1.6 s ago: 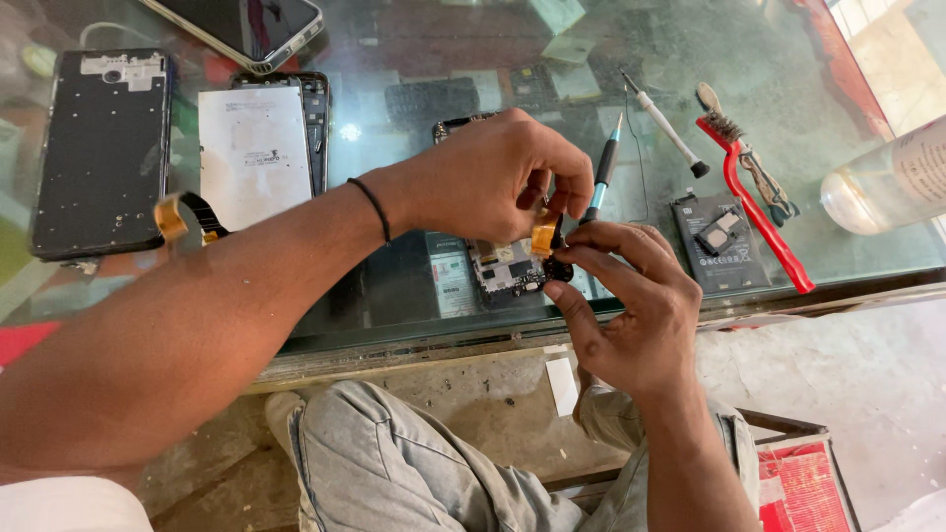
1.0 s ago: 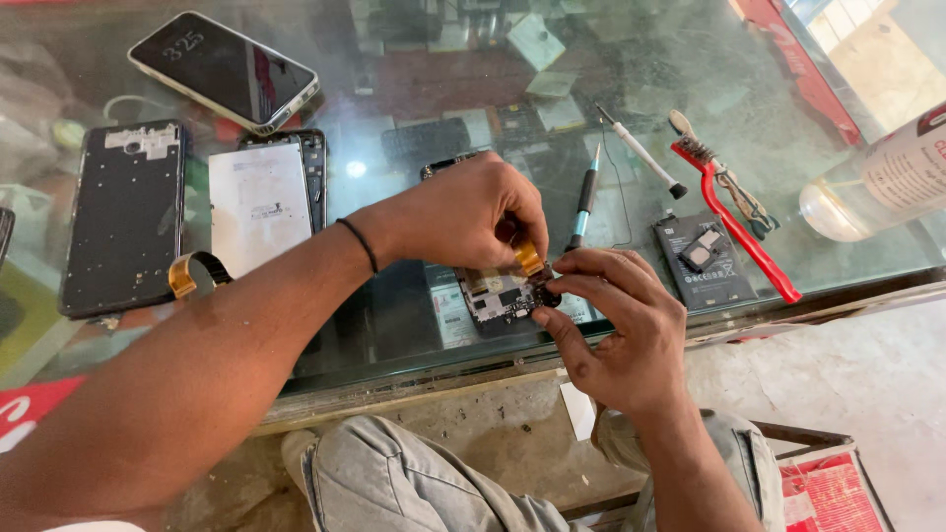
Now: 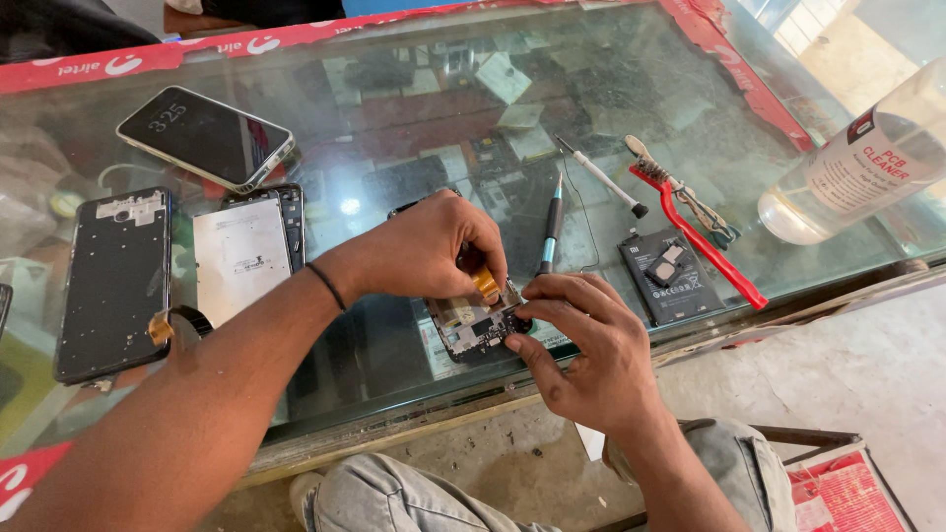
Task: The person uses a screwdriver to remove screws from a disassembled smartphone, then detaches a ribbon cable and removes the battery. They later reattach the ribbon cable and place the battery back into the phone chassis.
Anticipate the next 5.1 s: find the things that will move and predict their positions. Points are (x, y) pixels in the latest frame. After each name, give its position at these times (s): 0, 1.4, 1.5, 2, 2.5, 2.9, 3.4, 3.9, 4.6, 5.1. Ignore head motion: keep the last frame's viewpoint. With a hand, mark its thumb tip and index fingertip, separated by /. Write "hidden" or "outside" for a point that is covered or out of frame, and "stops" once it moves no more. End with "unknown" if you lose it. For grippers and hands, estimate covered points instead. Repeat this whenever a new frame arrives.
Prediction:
black and orange ribbon cable: (488, 284) (497, 282) (496, 282) (490, 293) (510, 295) (513, 295) (526, 265) (541, 266) (517, 260) (479, 276)
left hand: (481, 298)/(498, 289) (495, 290)/(498, 278) (495, 288)/(501, 280) (482, 292)/(501, 284) (484, 289)/(500, 282) (491, 294)/(497, 280) (488, 287)/(490, 270) (499, 293)/(502, 275) (476, 290)/(484, 270) (469, 246)/(472, 227)
right hand: (513, 342)/(521, 310) (496, 333)/(506, 294) (496, 332)/(503, 295) (497, 332)/(508, 296) (497, 332)/(509, 298) (496, 333)/(516, 305) (492, 337)/(503, 303) (493, 340)/(502, 307) (490, 338)/(493, 299) (486, 321)/(486, 299)

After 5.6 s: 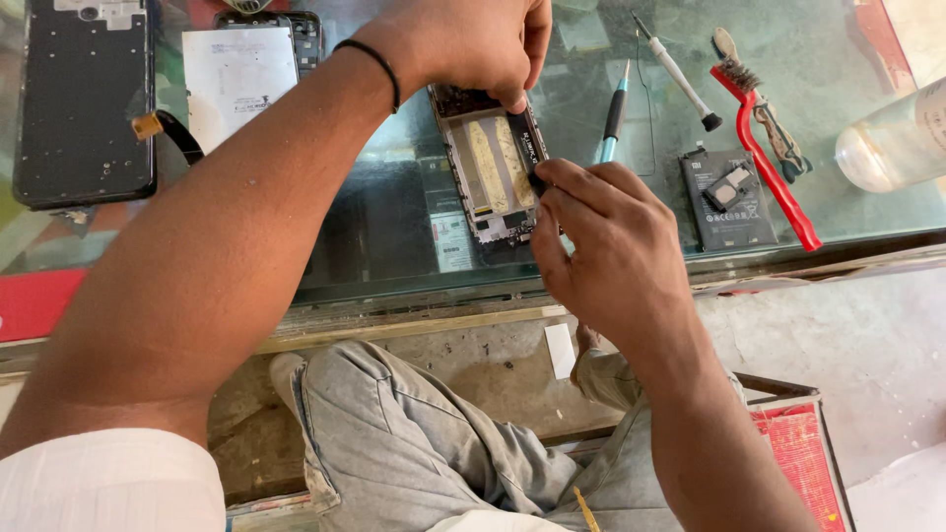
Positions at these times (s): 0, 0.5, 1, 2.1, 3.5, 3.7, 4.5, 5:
left hand: (525, 107)/(519, 88) (527, 103)/(523, 80) (513, 89)/(529, 94) stops
right hand: (545, 212)/(542, 198) (532, 208)/(537, 188) (518, 170)/(517, 126) (518, 174)/(522, 124) (518, 176)/(517, 128) (519, 173)/(517, 128) (519, 174)/(518, 130) (521, 176)/(516, 107)

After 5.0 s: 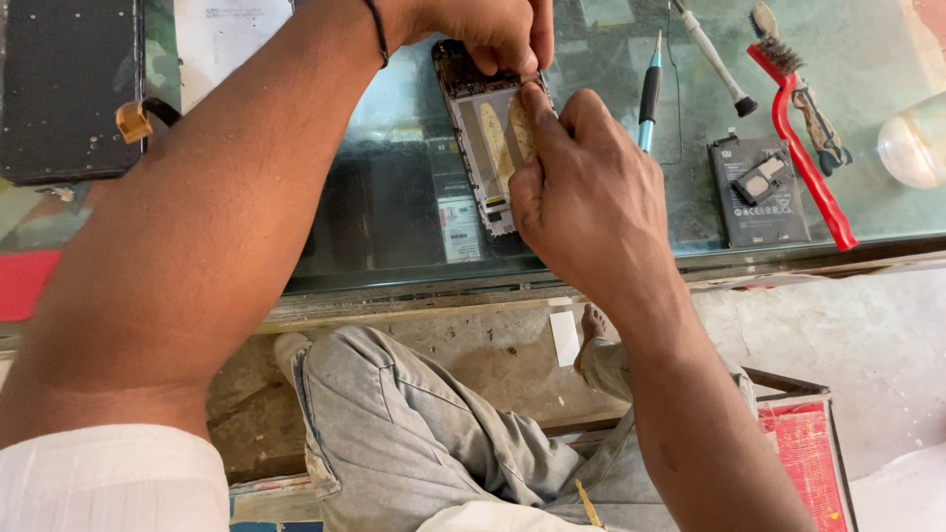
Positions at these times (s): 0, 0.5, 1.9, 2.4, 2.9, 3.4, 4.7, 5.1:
open smartphone chassis with circuit board: (495, 130) (495, 130) (495, 130) (495, 130) (495, 130) (502, 114) (548, 154) (556, 172)
black and orange ribbon cable: (541, 136) hidden hidden (538, 146) (541, 145) (542, 137) (564, 203) (568, 218)
left hand: (533, 69)/(540, 61) (531, 72)/(541, 62) (531, 66)/(534, 69) (502, 67)/(534, 61) (506, 17)/(488, 21) unknown
right hand: (537, 159)/(535, 85) (536, 158)/(538, 84) (531, 161)/(534, 92) (533, 161)/(531, 91) (532, 156)/(531, 101) (528, 152)/(534, 87) (592, 176)/(624, 159) (600, 183)/(658, 175)

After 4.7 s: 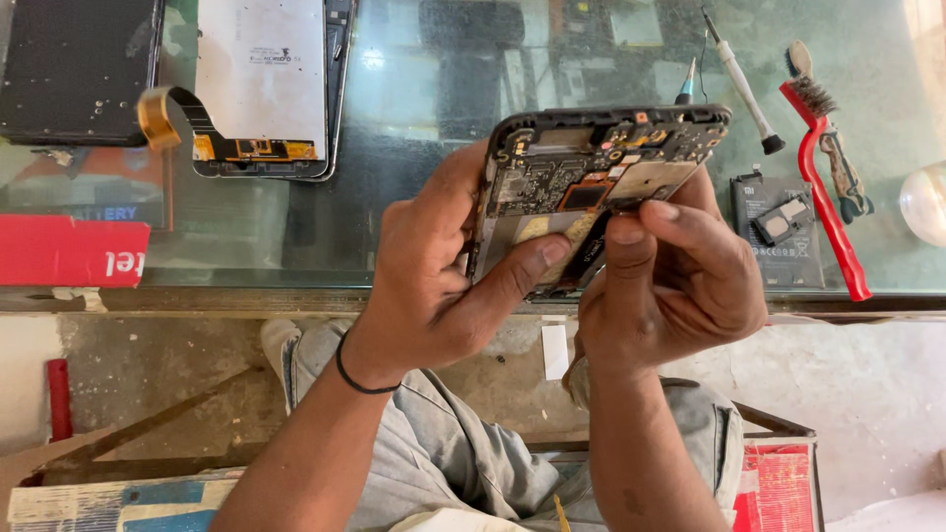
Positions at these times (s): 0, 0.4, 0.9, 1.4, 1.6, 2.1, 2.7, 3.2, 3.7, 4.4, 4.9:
open smartphone chassis with circuit board: (579, 195) (585, 214) (603, 248) (604, 391) (588, 439) (537, 491) outside outside outside outside outside
black and orange ribbon cable: (590, 248) (591, 264) (610, 301) (635, 436) (623, 471) outside outside outside hidden hidden hidden
left hand: (556, 242)/(530, 153) (564, 261)/(539, 173) (583, 300)/(571, 234) (632, 449)/(636, 349) (623, 508)/(624, 420) outside/(549, 476) outside outside outside outside outside
right hand: (625, 224)/(663, 209) (633, 231)/(698, 230) (653, 263)/(679, 226) (684, 378)/(696, 329) (661, 418)/(676, 376) (617, 471)/(628, 418) (606, 530)/(625, 472) outside outside outside outside

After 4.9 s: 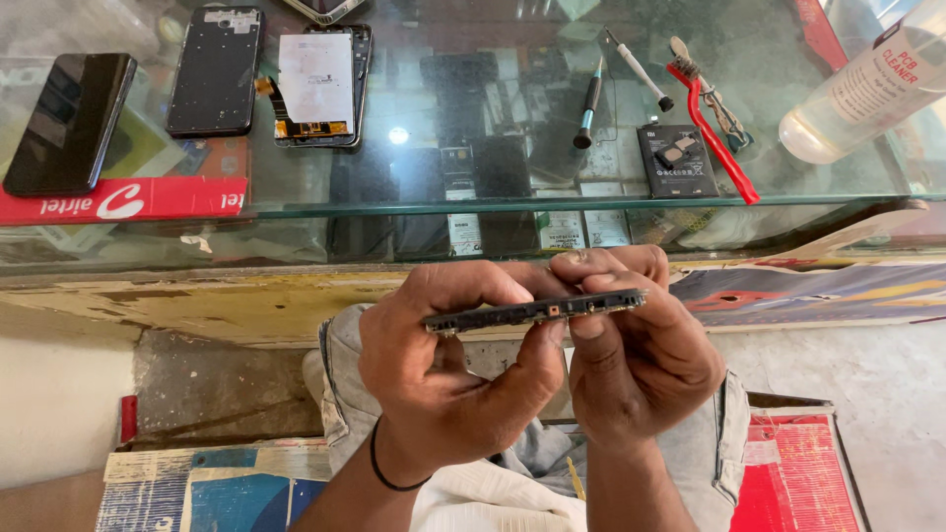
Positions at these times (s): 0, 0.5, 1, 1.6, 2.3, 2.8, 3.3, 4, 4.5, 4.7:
open smartphone chassis with circuit board: (534, 312) (545, 288) (514, 274) (510, 269) (485, 246) (467, 232) stops
black and orange ribbon cable: hidden hidden (557, 314) (548, 309) (519, 285) (505, 255) stops
left hand: (548, 323)/(509, 289) (548, 316)/(518, 261) (546, 287)/(503, 231) (544, 271)/(509, 226) (517, 231)/(488, 200) (497, 210)/(461, 185) (495, 212)/(461, 186) (494, 205)/(461, 180) stops
right hand: (574, 314)/(589, 289) (585, 290)/(602, 267) (579, 295)/(591, 256) (572, 283)/(579, 240) (525, 268)/(533, 233) (506, 285)/(515, 238) (505, 289)/(515, 234) (514, 292)/(520, 237) (520, 295)/(520, 240) (522, 301)/(523, 240)

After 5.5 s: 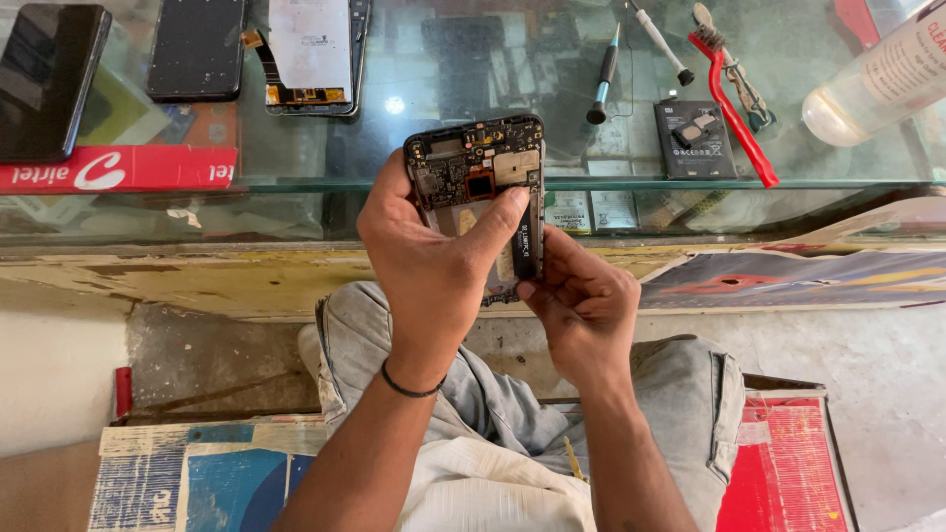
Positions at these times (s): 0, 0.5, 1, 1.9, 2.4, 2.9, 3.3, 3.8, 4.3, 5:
open smartphone chassis with circuit board: (480, 208) (485, 214) (497, 198) (487, 208) (484, 214) (488, 211) (486, 211) (495, 217) (490, 215) (481, 217)
left hand: (516, 189)/(485, 158) (518, 188)/(495, 157) (540, 262)/(447, 140) (523, 218)/(479, 174) (517, 213)/(483, 180) (519, 218)/(488, 174) (518, 201)/(487, 175) (528, 207)/(491, 185) (525, 207)/(486, 182) (515, 205)/(479, 184)
right hand: (525, 288)/(530, 225) (523, 289)/(530, 226) (527, 278)/(543, 218) (518, 293)/(530, 233) (518, 298)/(525, 238) (513, 296)/(526, 234) (512, 294)/(525, 233) (522, 262)/(529, 237) (521, 272)/(529, 236) (514, 281)/(523, 232)

